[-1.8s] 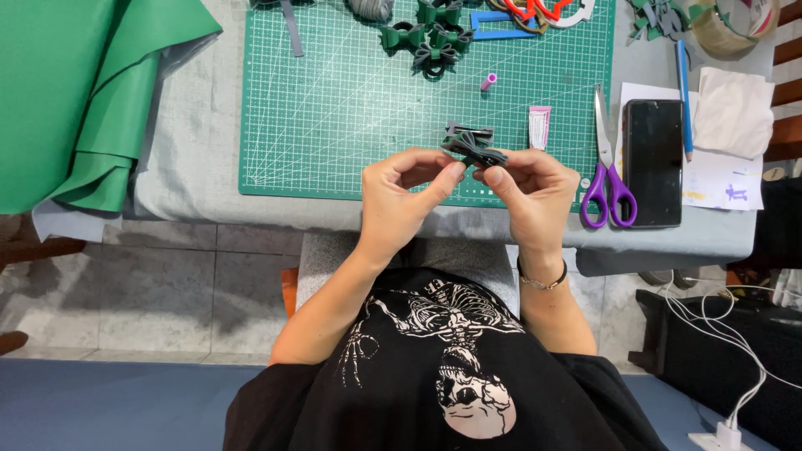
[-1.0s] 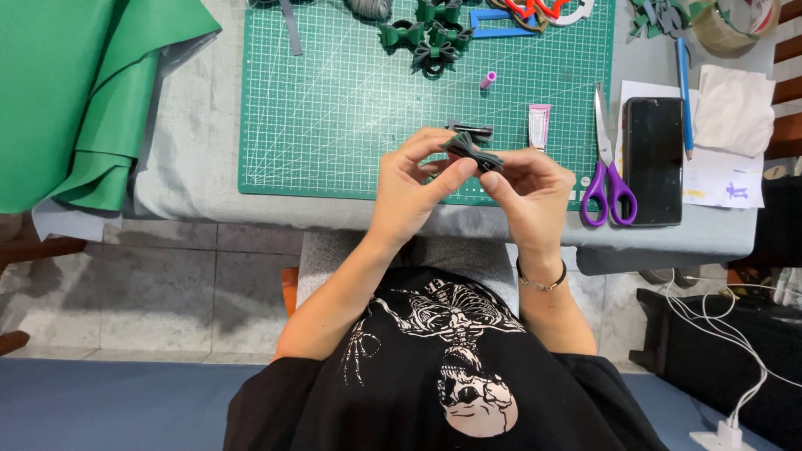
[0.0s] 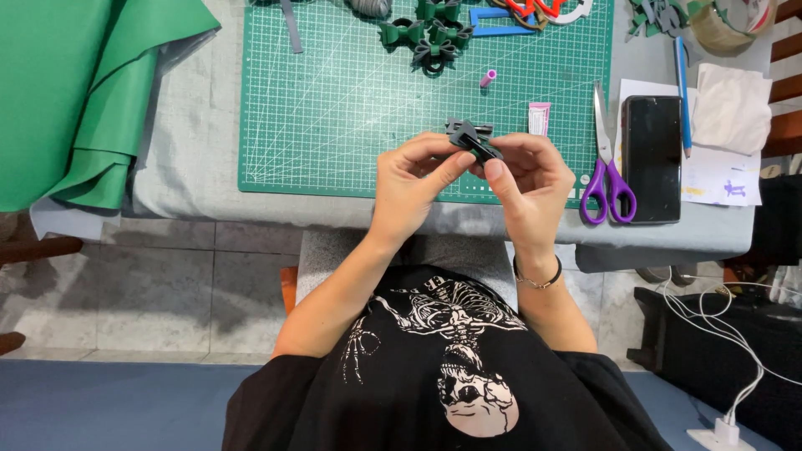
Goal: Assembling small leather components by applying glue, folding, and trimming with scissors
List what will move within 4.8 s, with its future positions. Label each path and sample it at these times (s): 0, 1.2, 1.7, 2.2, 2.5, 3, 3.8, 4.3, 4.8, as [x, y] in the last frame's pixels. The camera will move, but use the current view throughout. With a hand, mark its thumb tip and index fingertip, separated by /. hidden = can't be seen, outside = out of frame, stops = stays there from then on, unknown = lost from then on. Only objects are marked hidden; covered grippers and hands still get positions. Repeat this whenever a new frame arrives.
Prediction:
right hand: [484, 159]/[492, 140] [500, 160]/[497, 152] [468, 170]/[498, 151] [485, 165]/[493, 151] [487, 165]/[491, 152] [492, 167]/[488, 154] [487, 165]/[494, 149] [489, 159]/[499, 154] [489, 166]/[492, 169]

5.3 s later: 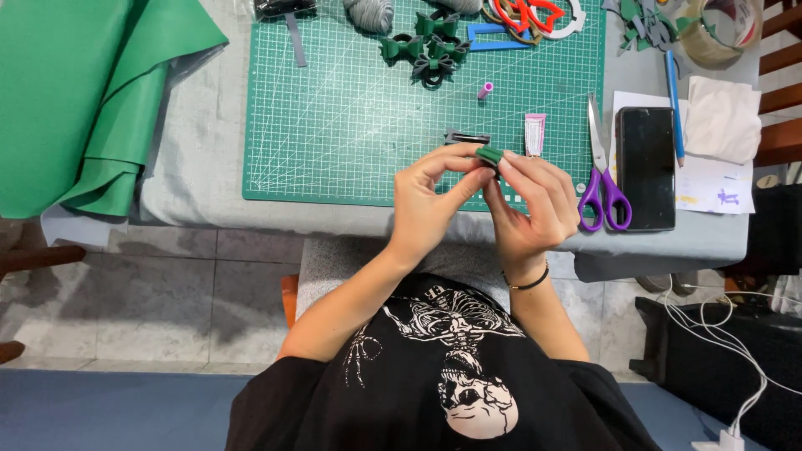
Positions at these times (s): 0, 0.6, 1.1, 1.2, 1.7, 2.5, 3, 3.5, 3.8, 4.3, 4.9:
green and grey leather bow: [489, 160] [498, 162] [484, 163] [481, 163] [479, 157] [471, 153] [472, 153] [477, 154] [477, 154] [493, 154] [498, 157]
purple-handled scissors: [600, 174] [600, 174] [600, 174] [600, 174] [600, 174] [602, 175] [611, 167] [496, 246] [496, 233] [502, 214] [508, 215]
left hand: [492, 172]/[488, 163] [492, 176]/[492, 166] [481, 185]/[477, 161] [479, 182]/[475, 161] [480, 173]/[483, 159] [471, 159]/[469, 157] [473, 161]/[470, 159] [481, 161]/[474, 155] [491, 161]/[484, 151] [501, 168]/[495, 157] [501, 171]/[498, 158]
right hand: [489, 159]/[498, 162] [495, 165]/[508, 163] [483, 176]/[490, 167] [481, 176]/[486, 167] [483, 171]/[489, 163] [597, 213]/[605, 189] [601, 206]/[632, 167] [465, 276]/[485, 260] [463, 262]/[478, 243] [468, 247]/[482, 232] [473, 248]/[486, 234]

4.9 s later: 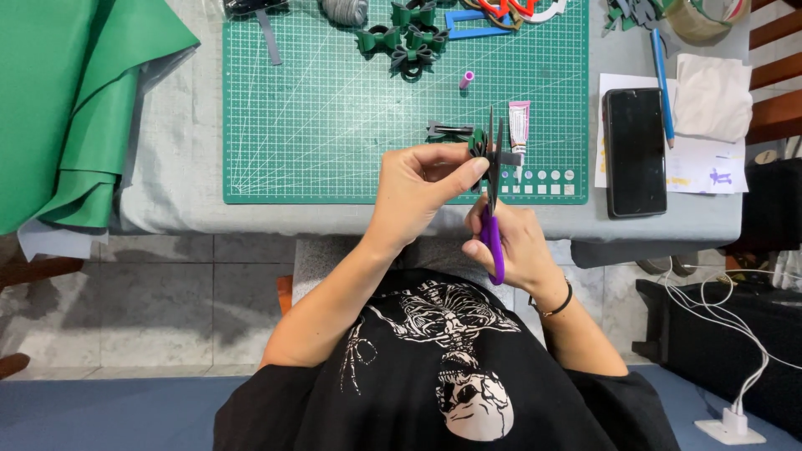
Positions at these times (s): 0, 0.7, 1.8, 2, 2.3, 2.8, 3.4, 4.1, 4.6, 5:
green and grey leather bow: [480, 152] [480, 154] [434, 158] [434, 162] [430, 171] [418, 164] [422, 164] [439, 177] [447, 187] [450, 190]
purple-handled scissors: [493, 210] [489, 212] [561, 156] stops
pink glue tube: [519, 133] [519, 133] [519, 133] [519, 133] [519, 133] [519, 133] [518, 116] [542, 166] [523, 202] [520, 216]
left hand: [484, 166]/[480, 153] [482, 169]/[478, 155] [437, 161]/[439, 168] [436, 166]/[444, 166] [433, 175]/[440, 171] [420, 167]/[425, 168] [435, 161]/[432, 157] [451, 179]/[447, 173] [449, 193]/[447, 185] [452, 199]/[450, 189]
right hand: [460, 246]/[474, 230] [457, 247]/[474, 237] [577, 170]/[585, 154] [514, 138]/[515, 135] [501, 151]/[503, 141] [610, 49]/[619, 47] [526, 118]/[535, 121] [549, 171]/[543, 167] [516, 205]/[525, 201] [507, 218]/[521, 214]

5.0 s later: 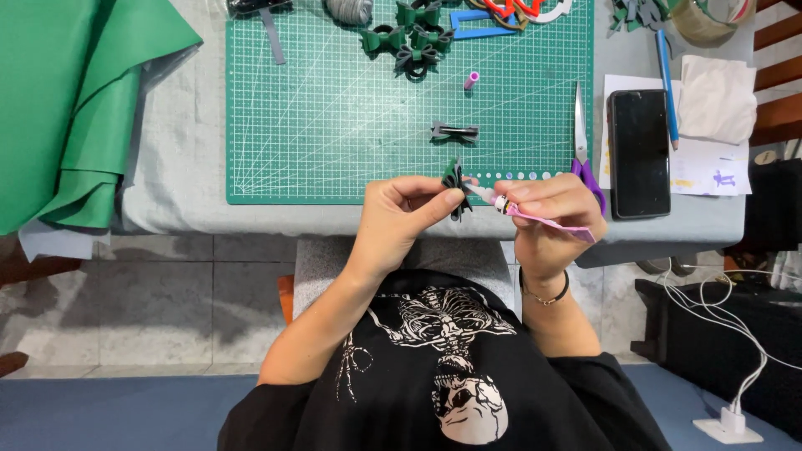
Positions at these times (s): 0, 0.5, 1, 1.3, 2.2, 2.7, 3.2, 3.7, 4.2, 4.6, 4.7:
pink glue tube: [533, 215] [525, 225] [523, 233] [522, 234] [525, 232] [523, 231] [517, 158] stops
right hand: [515, 217]/[528, 214] [504, 223]/[519, 220] [497, 226]/[515, 224] [495, 228]/[514, 227] [498, 224]/[516, 223] [498, 220]/[514, 221] [519, 151]/[536, 130] [475, 195]/[454, 198] [473, 194]/[452, 199] stops

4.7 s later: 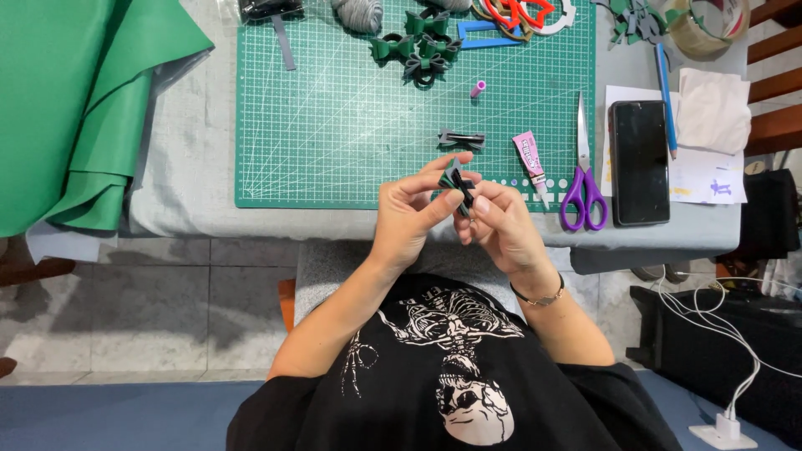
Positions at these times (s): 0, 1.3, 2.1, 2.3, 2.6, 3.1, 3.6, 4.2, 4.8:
green and grey leather bow: [456, 187] [456, 191] [466, 179] [467, 176] [467, 178] [473, 178] [466, 189] [447, 180] [454, 186]
left hand: [466, 196]/[467, 183] [467, 204]/[466, 189] [474, 190]/[476, 168] [480, 190]/[479, 169] [479, 188]/[481, 174] [487, 205]/[485, 150] [473, 207]/[468, 168] [450, 177]/[450, 160] [458, 198]/[457, 165]
right hand: [476, 196]/[460, 201] [478, 201]/[466, 201] [481, 193]/[480, 190] [477, 193]/[486, 187] [473, 199]/[488, 189] [479, 186]/[501, 179] [485, 184]/[493, 188] [460, 193]/[468, 174] [463, 197]/[474, 174]

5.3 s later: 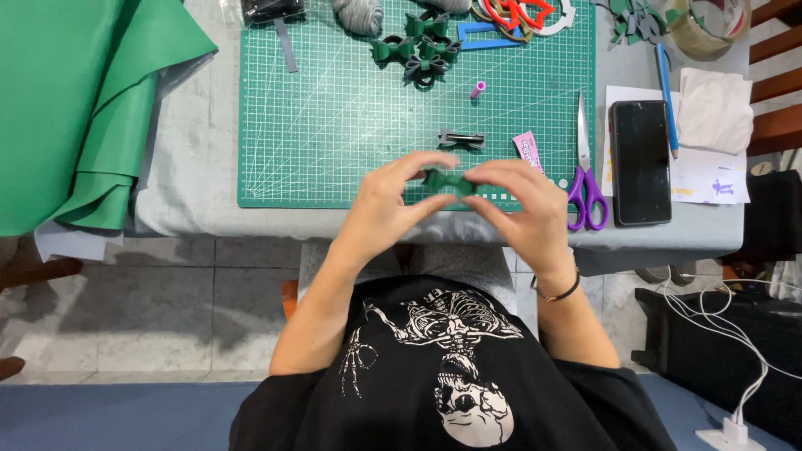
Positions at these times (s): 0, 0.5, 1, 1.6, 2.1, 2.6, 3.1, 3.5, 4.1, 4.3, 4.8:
green and grey leather bow: [450, 184] [498, 52] [488, 49] stops
folded grey and green leather bow: [461, 139] [461, 139] [461, 139] [442, 154] stops
pink glue tube: [528, 153] [528, 153] [528, 153] [528, 153] [528, 153] [526, 141] [552, 133] [556, 148] [563, 156] [559, 155] [556, 156]
grey leather strip: [287, 45] [287, 45] [287, 45] [289, 56] [291, 60] [385, 137] [447, 180] [441, 187] [447, 201] stops
left hand: [455, 206]/[454, 159] [425, 198]/[413, 197] [423, 194]/[413, 195] [285, 27]/[259, 27] [290, 32]/[280, 37] [394, 125]/[390, 121] [448, 162]/[448, 155] [448, 172]/[446, 167] [450, 194]/[449, 191] [450, 191]/[446, 186] [442, 184]/[440, 179]
right hand: [465, 191]/[472, 169] [510, 56]/[512, 39] [484, 117]/[486, 87] [454, 168]/[452, 145] [544, 148]/[560, 136] [534, 150]/[539, 151] [578, 139]/[571, 124] [572, 144]/[565, 132] [572, 152]/[566, 144] [572, 153]/[564, 147] [566, 152]/[559, 148]

